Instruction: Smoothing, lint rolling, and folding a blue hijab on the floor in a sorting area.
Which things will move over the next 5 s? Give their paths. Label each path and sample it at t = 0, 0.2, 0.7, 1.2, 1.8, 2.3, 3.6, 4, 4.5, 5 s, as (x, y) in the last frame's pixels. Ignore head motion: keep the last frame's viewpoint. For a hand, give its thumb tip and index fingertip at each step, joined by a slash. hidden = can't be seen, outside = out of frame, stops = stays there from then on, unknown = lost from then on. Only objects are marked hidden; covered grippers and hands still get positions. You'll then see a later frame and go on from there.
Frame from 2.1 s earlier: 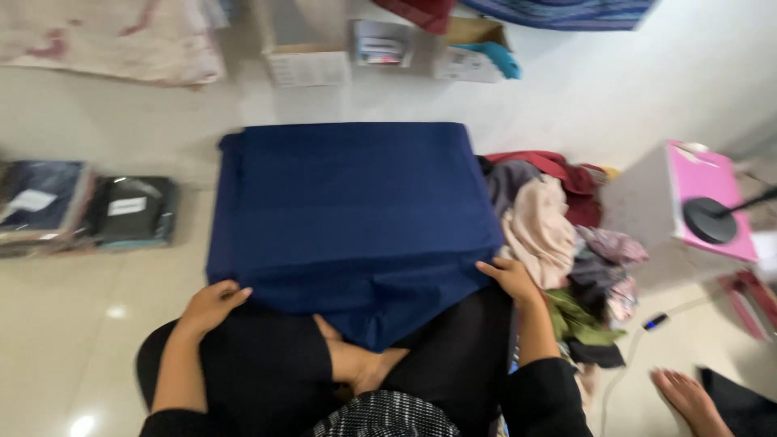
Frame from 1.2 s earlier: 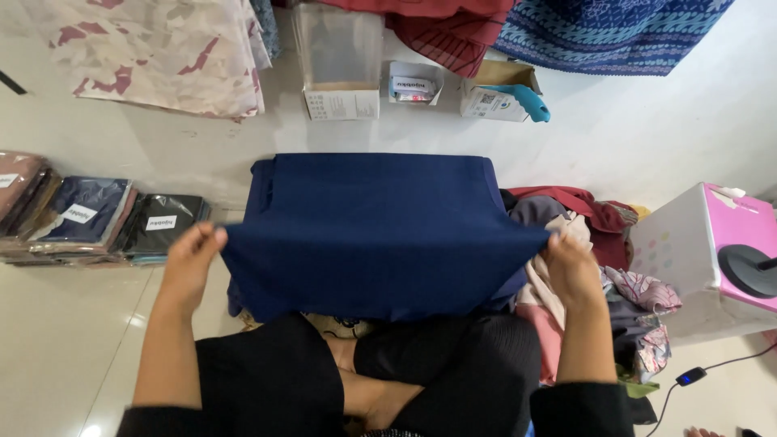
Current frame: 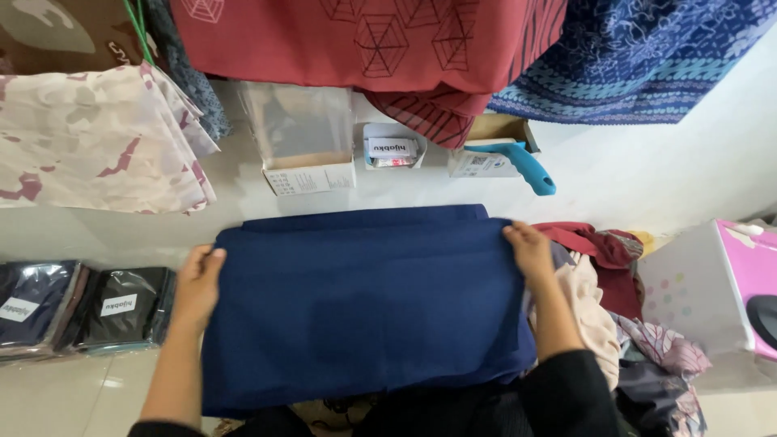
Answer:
blue-handled lint roller: (516, 159) (516, 159) (516, 159) (516, 159) (516, 159) (516, 159) (531, 146) (356, 330) (277, 322) (334, 324)
left hand: (219, 257)/(217, 252) (244, 257)/(239, 256) (242, 351)/(225, 342) (243, 353)/(240, 361) (245, 367)/(226, 369) (297, 329)/(284, 306) (287, 338)/(269, 308) (248, 352)/(238, 333) (236, 363)/(227, 343) (245, 368)/(237, 340)
right hand: (507, 231)/(509, 226) (490, 236)/(492, 233) (512, 317)/(520, 314) (521, 332)/(527, 338) (534, 347)/(541, 344) (430, 318)/(435, 292) (539, 193)/(557, 164) (389, 339)/(376, 316) (317, 333)/(293, 310) (356, 351)/(351, 317)

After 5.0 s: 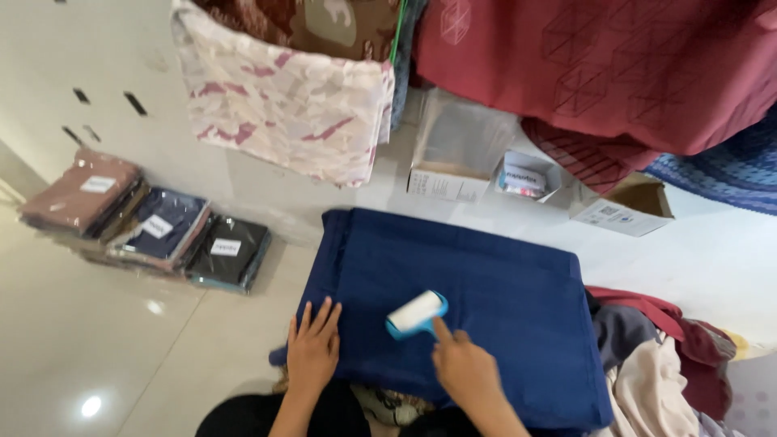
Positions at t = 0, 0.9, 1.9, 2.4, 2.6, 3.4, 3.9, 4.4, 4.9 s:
blue-handled lint roller: (421, 318) (454, 368) (500, 369) (480, 261) (504, 336) (536, 287) (580, 352) (585, 321) (457, 343)
left hand: (336, 332)/(336, 306) (348, 314)/(348, 295) (377, 282)/(368, 259) (376, 284)/(368, 262) (377, 287)/(367, 261) (375, 288)/(364, 261) (373, 290)/(362, 264) (370, 294)/(358, 267) (374, 300)/(373, 276)
right hand: (439, 348)/(441, 316) (467, 403)/(470, 369) (510, 407)/(516, 376) (485, 287)/(495, 267) (512, 374)/(524, 344) (543, 316)/(557, 295) (583, 385)/(602, 366) (598, 356)/(611, 332) (493, 368)/(483, 339)

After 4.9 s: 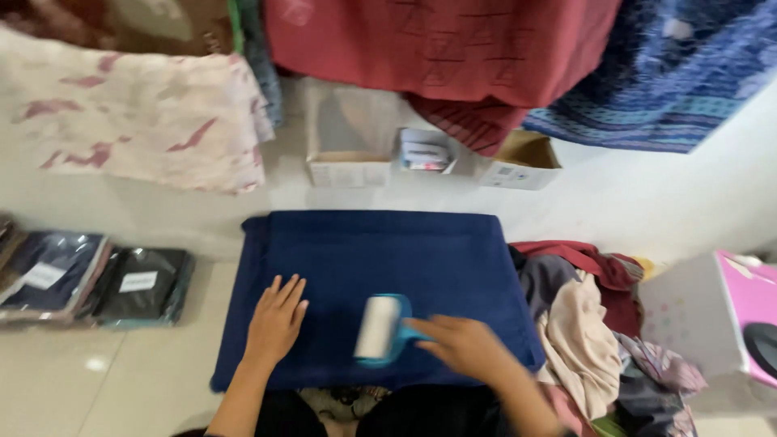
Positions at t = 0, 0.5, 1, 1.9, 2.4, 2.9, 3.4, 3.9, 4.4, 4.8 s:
navy blue hijab: (388, 285) (388, 285) (388, 285) (388, 285) (384, 293) (384, 266) (385, 319) (391, 307) (390, 309) (382, 315)
blue-handled lint roller: (391, 329) (441, 335) (556, 276) (547, 176) stops
left hand: (305, 304)/(300, 280) (305, 310)/(303, 283) (307, 314)/(301, 285) (306, 322)/(306, 299) (272, 365)/(274, 348) (264, 283)/(268, 283) (240, 347)/(232, 336) (295, 301)/(284, 289) (285, 315)/(277, 310) (275, 328)/(265, 325)
right hand: (424, 346)/(411, 320) (475, 343)/(457, 329) (597, 304)/(588, 278) (576, 291)/(577, 275) (533, 362)/(519, 348) (521, 293)/(519, 289) (543, 338)/(540, 333) (506, 298)/(505, 292) (494, 306)/(492, 298) (499, 301)/(496, 294)

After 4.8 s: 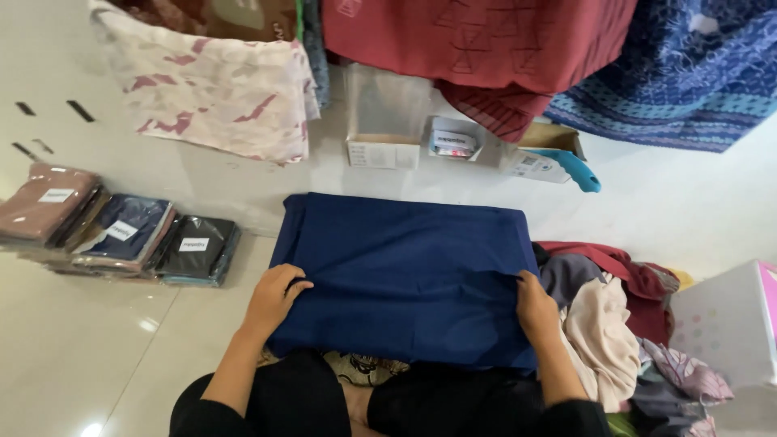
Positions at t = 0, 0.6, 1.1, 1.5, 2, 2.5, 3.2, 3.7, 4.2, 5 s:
navy blue hijab: (407, 285) (398, 324) (392, 292) (391, 280) (391, 281) (395, 286) (409, 283) (409, 280) (407, 288) (423, 311)
left hand: (312, 282)/(304, 279) (255, 305)/(249, 296) (309, 200)/(297, 205) (310, 207)/(295, 212) (313, 202)/(296, 208) (313, 205)/(297, 208) (307, 198)/(302, 199) (312, 194)/(305, 198) (304, 202)/(301, 199) (206, 269)/(197, 258)
right hand: (521, 283)/(519, 277) (564, 322)/(563, 316) (507, 229)/(510, 228) (508, 219)/(510, 221) (508, 220)/(508, 217) (504, 221)/(509, 216) (509, 225)/(509, 220) (507, 226)/(507, 222) (513, 233)/(514, 228) (659, 291)/(657, 282)

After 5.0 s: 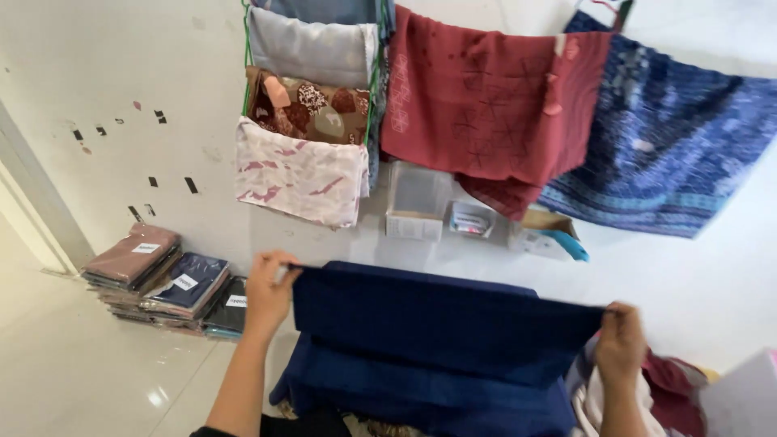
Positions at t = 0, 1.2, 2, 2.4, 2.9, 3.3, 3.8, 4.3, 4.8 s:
navy blue hijab: (437, 340) (454, 359) (422, 312) (421, 331) stops
blue-handled lint roller: (563, 242) (563, 242) (563, 242) (563, 242) (563, 242) (563, 242) (563, 242) (572, 215) (370, 337)
left hand: (297, 274)/(295, 265) (283, 179)/(271, 181) (341, 275)/(334, 275) (390, 299)/(388, 278) (357, 304)/(344, 284) (380, 335)/(373, 309) (293, 358)/(279, 356) (312, 375)/(306, 386) (317, 370)/(313, 363)
right hand: (612, 317)/(610, 310) (679, 253)/(684, 233) (518, 301)/(521, 298) (459, 300)/(463, 290) (506, 311)/(522, 297) (460, 343)/(470, 321) (581, 248)/(590, 252) (582, 253)/(595, 237) (384, 350)/(381, 333)

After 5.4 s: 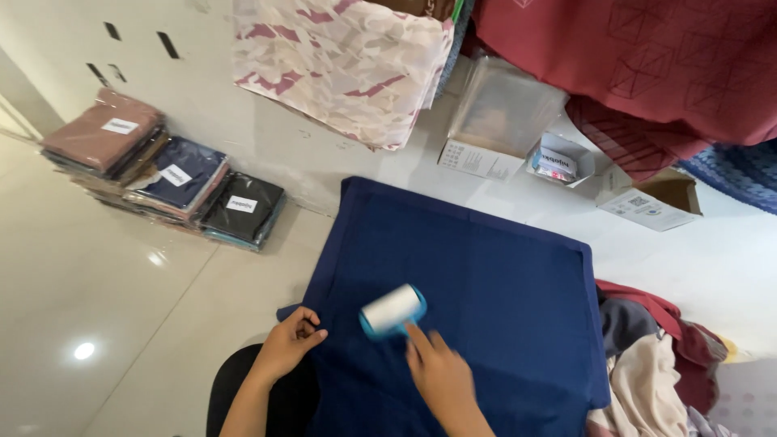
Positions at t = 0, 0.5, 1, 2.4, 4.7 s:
blue-handled lint roller: (397, 316) (405, 232) (430, 306) (510, 292) (579, 270)
right hand: (412, 347)/(410, 323) (406, 257)/(411, 240) (438, 346)/(441, 320) (510, 324)/(520, 305) (581, 285)/(582, 275)

